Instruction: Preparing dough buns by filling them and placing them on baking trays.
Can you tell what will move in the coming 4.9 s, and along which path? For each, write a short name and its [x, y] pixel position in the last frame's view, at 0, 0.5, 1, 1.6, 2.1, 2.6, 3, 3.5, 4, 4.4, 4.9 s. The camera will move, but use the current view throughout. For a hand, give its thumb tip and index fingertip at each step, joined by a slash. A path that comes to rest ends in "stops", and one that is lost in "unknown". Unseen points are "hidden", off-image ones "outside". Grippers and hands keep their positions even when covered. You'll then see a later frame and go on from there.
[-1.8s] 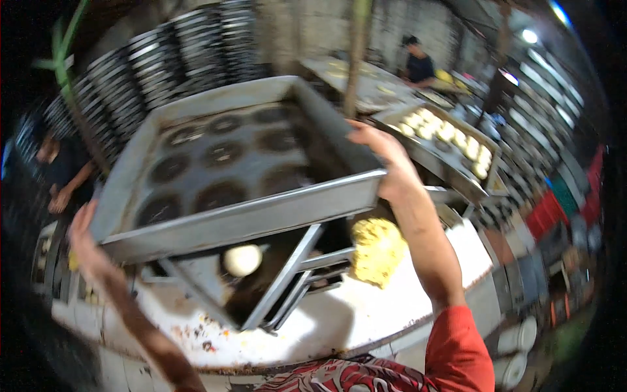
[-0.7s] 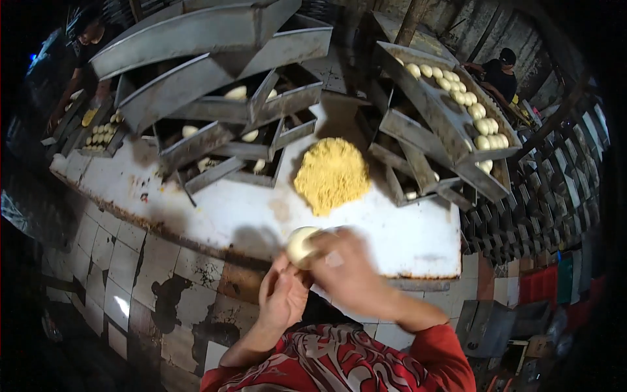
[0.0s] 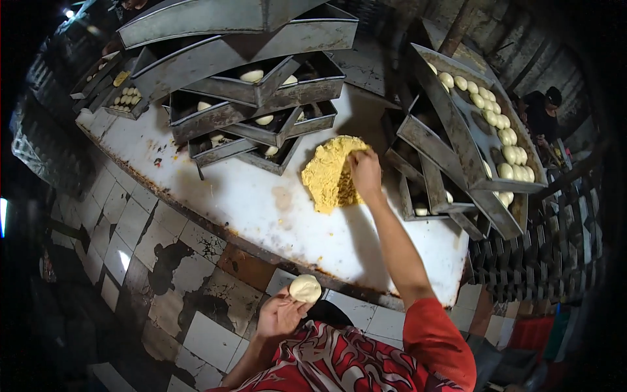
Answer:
pale dough ball: [305, 289] [333, 205] [353, 243] [378, 254] [408, 243] [382, 277] [279, 19] [236, 25] hidden hidden hidden
pale dough ball: hidden hidden hidden hidden hidden hidden hidden [486, 115] [527, 159] [283, 268] [289, 274]
left hand: [291, 299]/[304, 281] [330, 200]/[336, 195] [354, 235]/[364, 231] [395, 265]/[391, 240] [299, 249]/[290, 229] [138, 148]/[151, 126] [130, 112]/[142, 90] [126, 123]/[118, 111] [255, 200]/[288, 185] [281, 277]/[288, 265] [276, 286]/[288, 269]
right hand: [352, 156]/[355, 153] [318, 222]/[340, 191] [364, 231]/[370, 228] [392, 263]/[400, 268] [408, 237]/[408, 239] [372, 268]/[373, 262] outside [482, 122]/[485, 125] [536, 161]/[536, 165] [315, 250]/[310, 249] [328, 207]/[327, 195]

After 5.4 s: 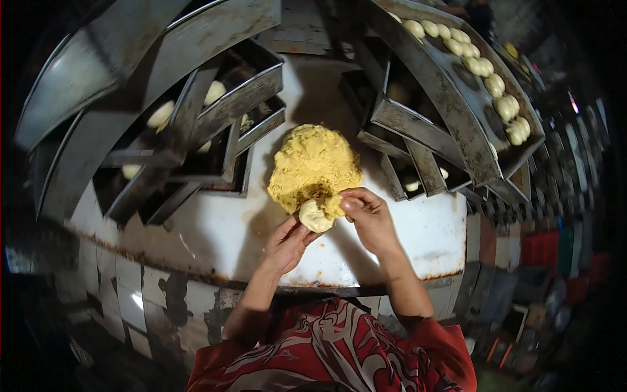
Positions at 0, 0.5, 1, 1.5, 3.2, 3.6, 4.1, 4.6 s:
pale dough ball: [315, 216] [336, 224] [385, 244] hidden hidden hidden hidden hidden
pale dough ball: hidden hidden [487, 153] [487, 153] [486, 146] [281, 300] [311, 315] [318, 236]
left hand: [306, 226]/[312, 206] [332, 235]/[330, 201] [380, 251]/[389, 223] [228, 290]/[220, 275] [183, 269]/[168, 239] [288, 307]/[293, 291] [304, 320]/[312, 311] [313, 247]/[318, 223]
right hand: [344, 204]/[340, 196] [349, 226]/[356, 208] [410, 235]/[406, 231] [370, 229]/[373, 232] [507, 161]/[514, 151] [301, 341]/[311, 336] [330, 182]/[331, 170] [366, 204]/[353, 204]

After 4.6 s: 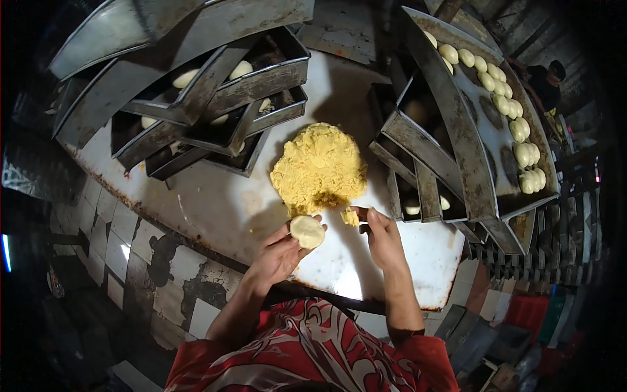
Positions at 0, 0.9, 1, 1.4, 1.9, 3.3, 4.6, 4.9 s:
pale dough ball: [308, 231] [375, 248] hidden hidden hidden hidden hidden outside
pale dough ball: hidden hidden hidden hidden hidden [518, 186] [288, 264] [299, 219]
pinch of yellow filling: hidden hidden hidden hidden hidden hidden [344, 208] [304, 223]
left hand: [298, 239]/[309, 218] [367, 253]/[383, 241] [364, 264]/[387, 251] [240, 264]/[233, 242] [60, 188]/[56, 160] [136, 244]/[142, 222] [281, 286]/[292, 265] [293, 228]/[301, 215]
right hand: [362, 213]/[350, 210] [386, 277]/[381, 270] [395, 259]/[392, 253] [379, 240]/[380, 240] [387, 255]/[392, 255] [522, 168]/[522, 159] [344, 211]/[345, 209] [308, 236]/[314, 223]

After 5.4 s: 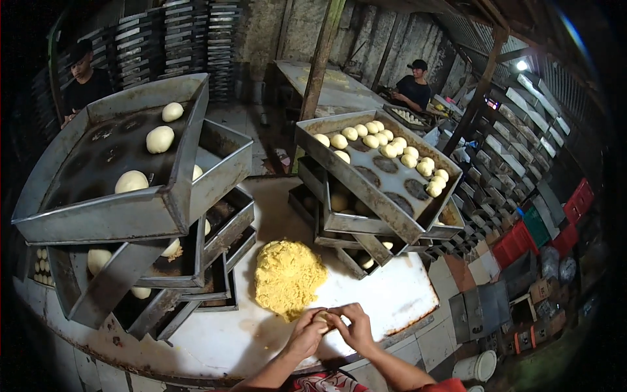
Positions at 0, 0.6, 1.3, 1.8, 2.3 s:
pale dough ball: [321, 319] hidden hidden hidden [96, 193]
left hand: [323, 323]/[326, 311] [319, 328]/[297, 307] [252, 373]/[255, 361] [94, 338]/[93, 327] [83, 336]/[84, 315]
right hand: [331, 319]/[331, 312] [346, 318]/[345, 316] [371, 293]/[372, 292] outside outside

